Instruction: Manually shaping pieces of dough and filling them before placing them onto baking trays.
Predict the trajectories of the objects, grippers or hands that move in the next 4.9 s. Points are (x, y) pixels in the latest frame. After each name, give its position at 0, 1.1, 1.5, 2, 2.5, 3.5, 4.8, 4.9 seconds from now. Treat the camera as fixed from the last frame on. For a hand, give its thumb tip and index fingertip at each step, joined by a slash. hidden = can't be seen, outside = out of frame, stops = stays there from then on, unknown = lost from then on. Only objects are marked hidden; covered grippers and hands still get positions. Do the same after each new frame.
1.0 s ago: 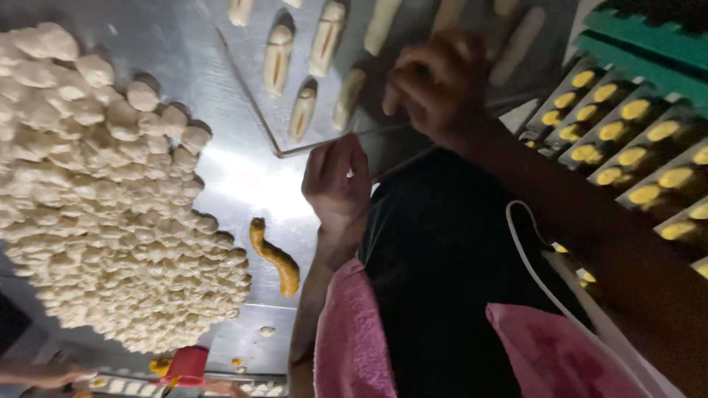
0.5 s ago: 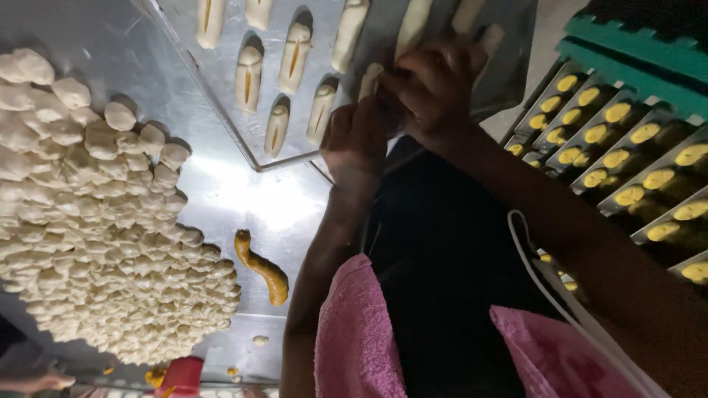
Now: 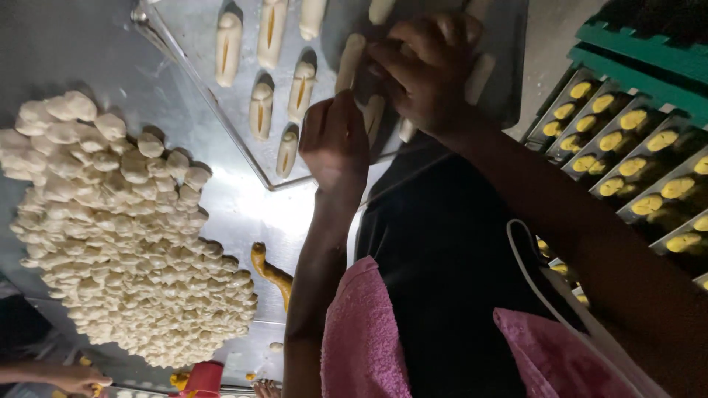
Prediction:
small thin scoring blade: (353, 82) (328, 55) (359, 20) (356, 45) (361, 55) (369, 73) hidden hidden
left hand: (349, 102)/(346, 88) (325, 68)/(327, 52) (356, 38)/(358, 26) (359, 60)/(362, 51) outside (374, 90)/(375, 88) (430, 81)/(428, 63) (432, 104)/(417, 120)
right hand: (379, 64)/(373, 47) (367, 1)/outside outside (404, 10)/outside (420, 0)/outside (412, 35)/(408, 9) (421, 67)/(429, 50) (425, 68)/(432, 56)

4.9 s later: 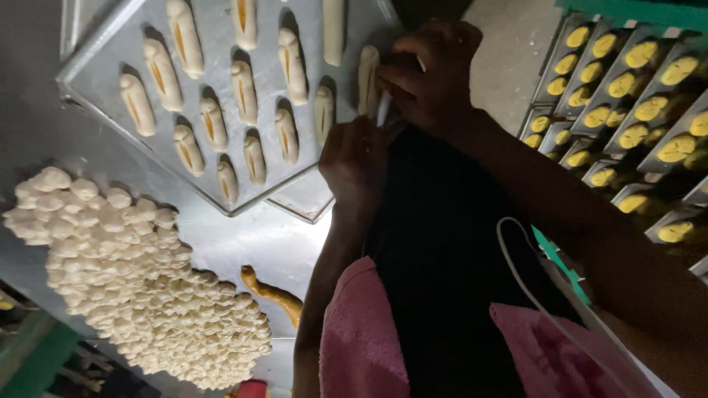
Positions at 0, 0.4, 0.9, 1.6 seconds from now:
metal baking tray with dough rolls: (246, 80) (246, 80) (246, 80) (311, 203)
left hand: (387, 117)/(375, 133) (353, 75)/(351, 70) (329, 158)/(326, 153) (298, 214)/(296, 212)
right hand: (379, 82)/(384, 71) (368, 54)/(364, 38) (389, 10)/(388, 2) (495, 74)/(504, 60)

